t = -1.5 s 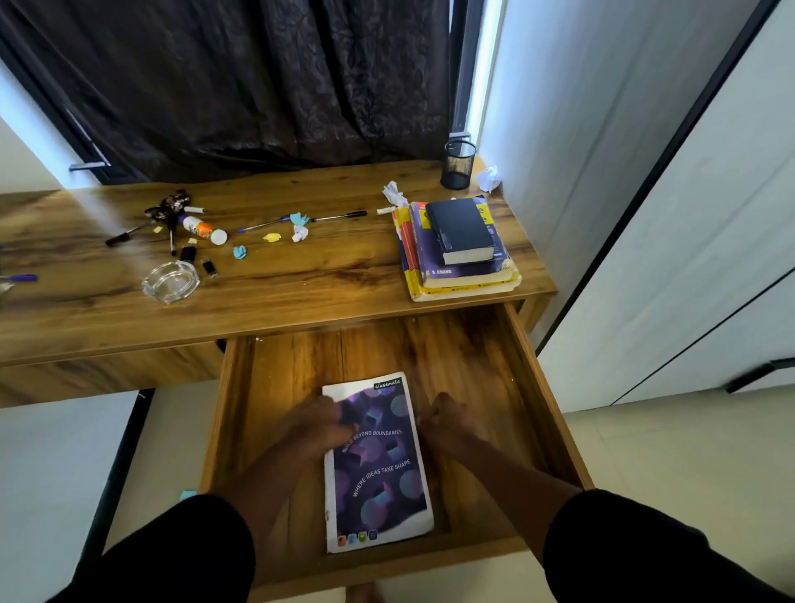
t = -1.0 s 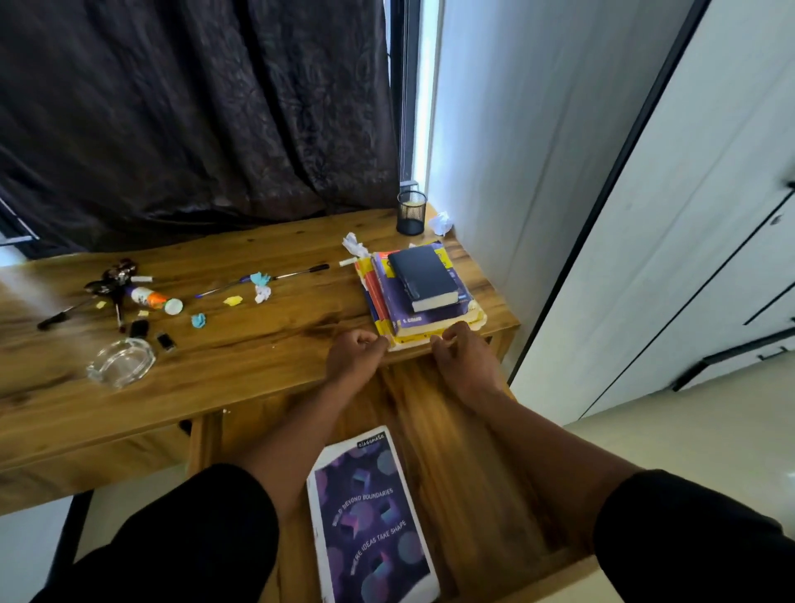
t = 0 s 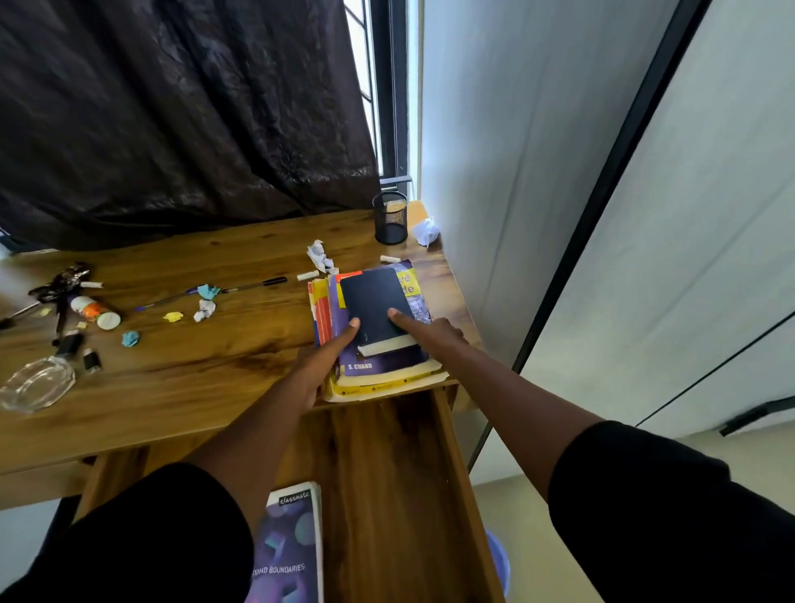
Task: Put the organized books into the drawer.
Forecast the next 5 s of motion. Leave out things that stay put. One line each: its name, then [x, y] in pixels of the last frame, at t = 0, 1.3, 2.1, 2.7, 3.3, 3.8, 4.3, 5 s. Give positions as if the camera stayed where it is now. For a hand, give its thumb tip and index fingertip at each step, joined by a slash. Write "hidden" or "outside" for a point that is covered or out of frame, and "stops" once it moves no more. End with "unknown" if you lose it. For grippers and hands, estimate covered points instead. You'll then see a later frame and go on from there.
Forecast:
purple and white notebook: [283, 553] [283, 553] [283, 553] [283, 553] [283, 553] [283, 553] [283, 553] [240, 598]
stack of books: [376, 327] [370, 590] [385, 567] [382, 579] [384, 591] [386, 585] [384, 585] [382, 576]
left hand: [359, 326]/[344, 342] outside/[318, 601] outside/[335, 596] outside/[325, 586] outside outside/[328, 556] outside/[326, 558] outside/[176, 594]
right hand: [388, 309]/[425, 329] outside/[398, 576] [397, 586]/[419, 540] [399, 591]/[406, 564] outside/[426, 560] [327, 536]/[345, 467] [339, 579]/[356, 475] outside/[250, 557]

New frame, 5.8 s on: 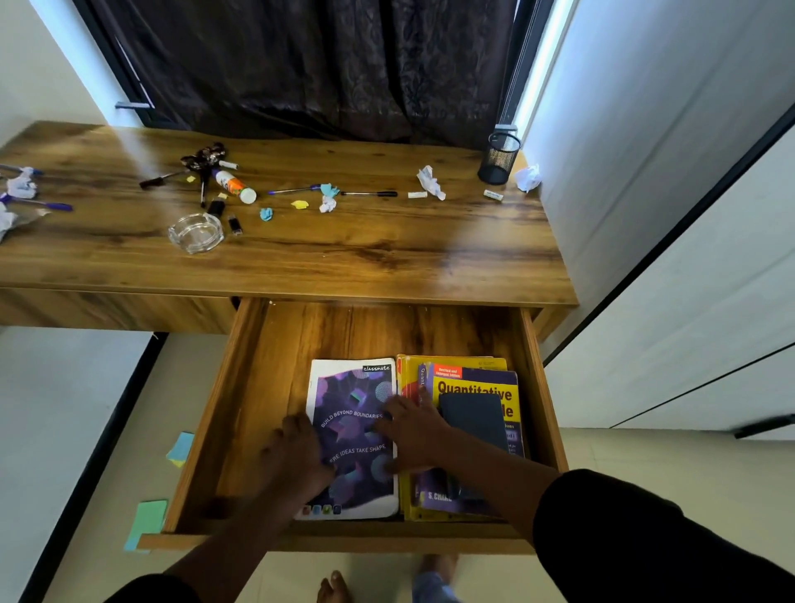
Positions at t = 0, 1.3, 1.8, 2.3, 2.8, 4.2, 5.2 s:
wooden drawer: [376, 423] [376, 423] [376, 423] [376, 423] [376, 423] [380, 361] [375, 358]
left hand: [343, 463]/[307, 414] [428, 407]/[429, 367] [415, 471]/[407, 431] [349, 552]/[361, 512] [339, 542]/[352, 508] [350, 399]/[357, 374] [322, 333]/[357, 359]
right hand: [382, 467]/[371, 419] [486, 396]/[477, 372] [428, 422]/[425, 385] [379, 551]/[376, 507] [398, 538]/[385, 511] [400, 394]/[396, 384] [457, 331]/[440, 355]

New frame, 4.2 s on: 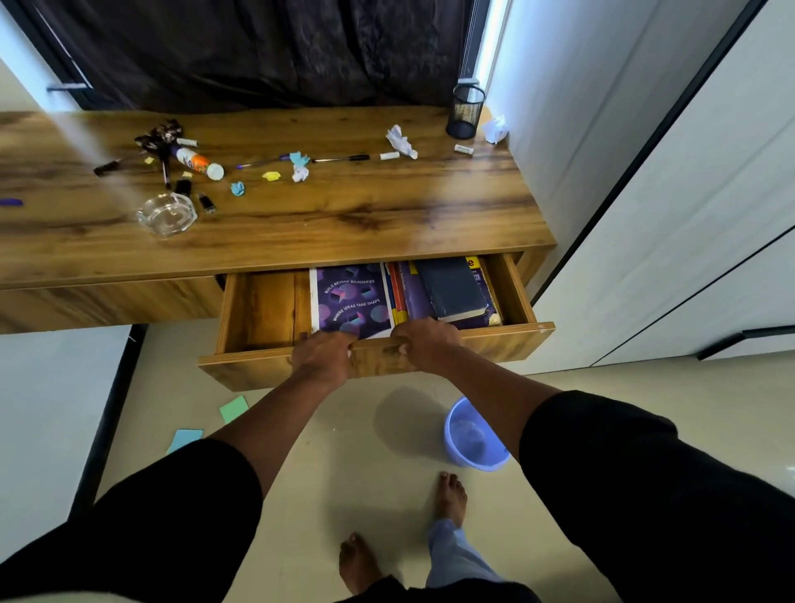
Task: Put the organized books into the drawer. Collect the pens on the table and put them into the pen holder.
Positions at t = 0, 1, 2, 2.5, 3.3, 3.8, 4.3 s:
wooden drawer: [375, 320] [371, 316] [379, 278] [380, 274] [391, 272] [391, 272] hidden
left hand: [351, 358]/[355, 334] [318, 295]/[353, 319] [358, 240]/[348, 267] [359, 244]/[347, 264] [363, 242]/[366, 270] [368, 226]/[354, 193] [355, 222]/[353, 198]
right hand: [400, 346]/[394, 338] [448, 277]/[432, 306] [425, 223]/[423, 257] [410, 239]/[416, 253] [396, 253]/[396, 274] [381, 218]/[384, 198] [378, 207]/[388, 198]

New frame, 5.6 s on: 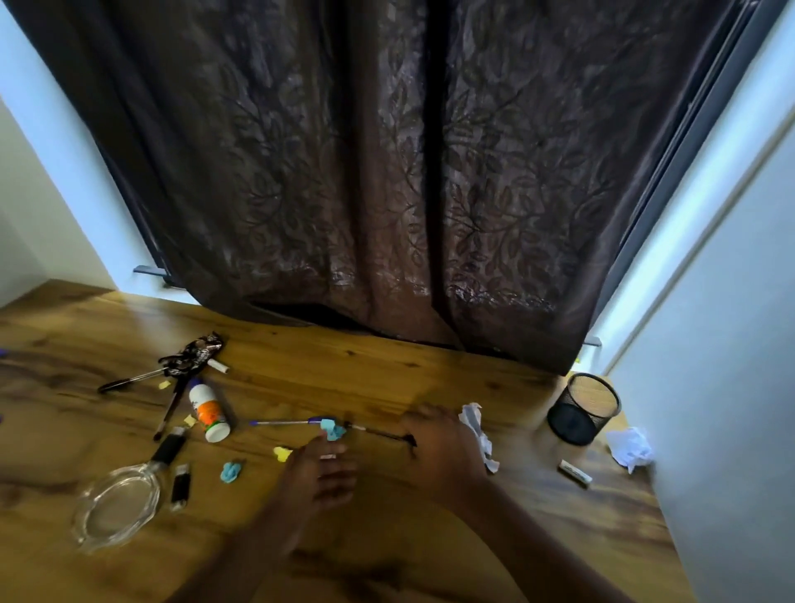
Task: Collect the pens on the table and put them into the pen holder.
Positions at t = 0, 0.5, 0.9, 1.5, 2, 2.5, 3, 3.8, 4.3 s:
black pen: [383, 434] [279, 455] [204, 429] [173, 423] [69, 434] [51, 447] [66, 427] [22, 451] outside
blue pen: [287, 423] [287, 423] [246, 414] [167, 396] [77, 440] [61, 463] [79, 430] [42, 451] [23, 445]
black pen: [170, 410] [170, 410] [170, 410] [170, 410] [170, 410] [157, 425] [43, 433] [20, 462] outside
black pen: [130, 379] [130, 379] [130, 379] [130, 379] [130, 379] [130, 379] [130, 379] [105, 372] outside
left hand: [330, 438]/[348, 452] [275, 410]/[307, 435] [197, 389]/[229, 404] [154, 373]/[182, 391] [67, 397]/[81, 397] [50, 415]/[72, 417] [33, 395]/[85, 399] outside/[36, 412] outside/[5, 406]
right hand: [405, 442]/[402, 439] [333, 396]/[315, 371] [291, 428]/[286, 416] [177, 381]/[167, 377] [162, 375]/[165, 373] [147, 401]/[153, 395] [29, 408]/[46, 403] [111, 372]/[112, 371] outside

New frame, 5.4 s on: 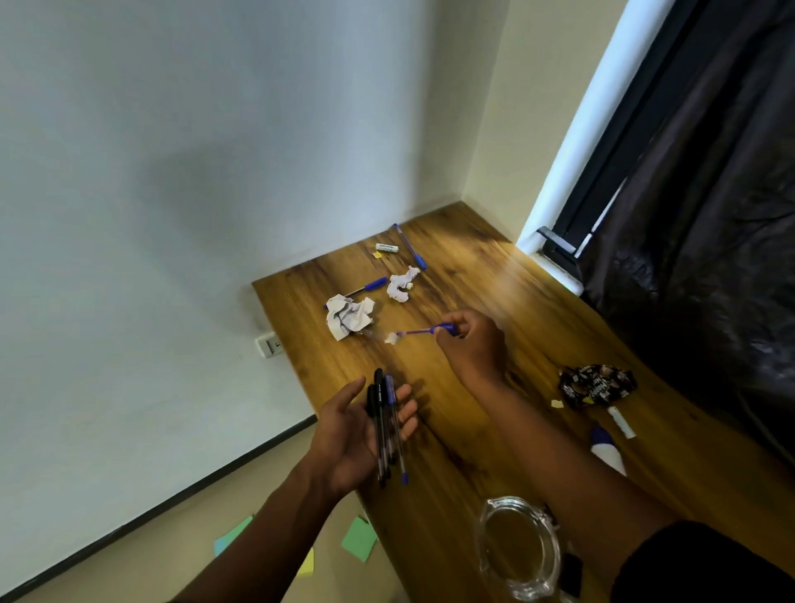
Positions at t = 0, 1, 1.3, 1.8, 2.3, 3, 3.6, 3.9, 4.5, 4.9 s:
blue pen: [427, 331] [396, 446] [367, 381] [340, 344] [356, 346] [386, 351] [349, 360] [332, 368] [388, 385] hidden
blue pen: [411, 246] [411, 246] [411, 246] [409, 241] [437, 256] [409, 352] [363, 369] [346, 379] [407, 400] hidden
blue pen: [365, 288] [365, 288] [365, 288] [365, 288] [365, 288] [365, 288] [365, 288] [352, 288] [429, 274] [496, 435]
bunch of blue and black pens: hidden [408, 450] [377, 385] [347, 349] [362, 351] [393, 356] [354, 365] [337, 374] [397, 391] [490, 453]
left hand: [368, 382]/[397, 388] [415, 404]/[440, 412] [386, 354]/[406, 359] [356, 318]/[380, 327] [370, 314]/[396, 330] [393, 309]/[424, 334] [364, 329]/[388, 339] [344, 336]/[371, 347] [400, 339]/[434, 368] [527, 435]/[540, 435]
right hand: [439, 328]/[441, 321] [426, 368]/[432, 368] [420, 301]/[421, 292] [421, 280]/[412, 263] [444, 267]/[439, 259] [429, 291]/[423, 286] [383, 285]/[373, 277] [379, 282]/[371, 279] [446, 253]/[447, 254] [506, 379]/[515, 372]

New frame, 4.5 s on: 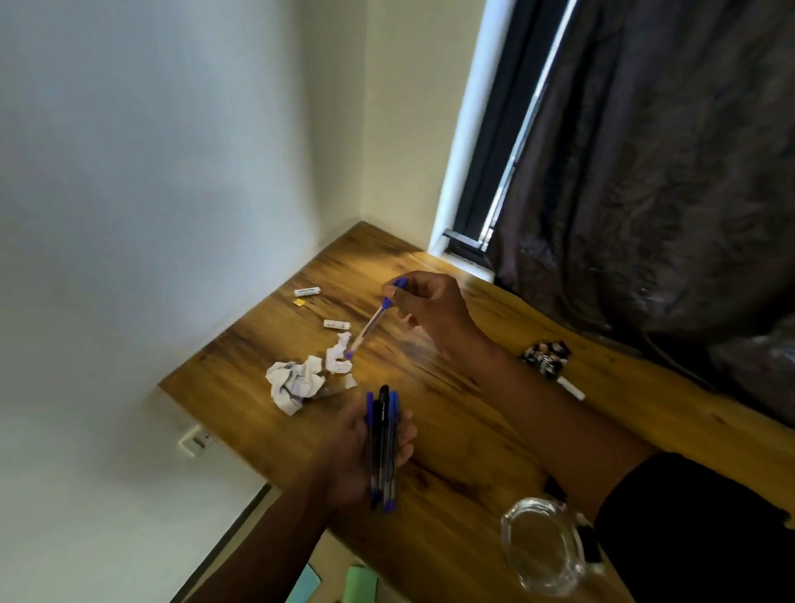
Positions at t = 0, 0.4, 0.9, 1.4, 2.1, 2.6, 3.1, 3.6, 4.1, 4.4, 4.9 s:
blue pen: [376, 317] [496, 454] hidden hidden hidden hidden hidden hidden hidden hidden hidden
bunch of blue and black pens: [383, 448] [496, 475] [658, 509] [793, 520] outside outside outside outside outside outside outside
left hand: [367, 392]/[409, 408] [523, 445]/[528, 435] [696, 482]/[680, 467] outside outside outside outside outside outside outside outside
right hand: [388, 292]/[388, 292] [486, 398]/[489, 386] [669, 477]/[646, 481] [792, 515]/[754, 497] outside outside outside outside outside outside outside

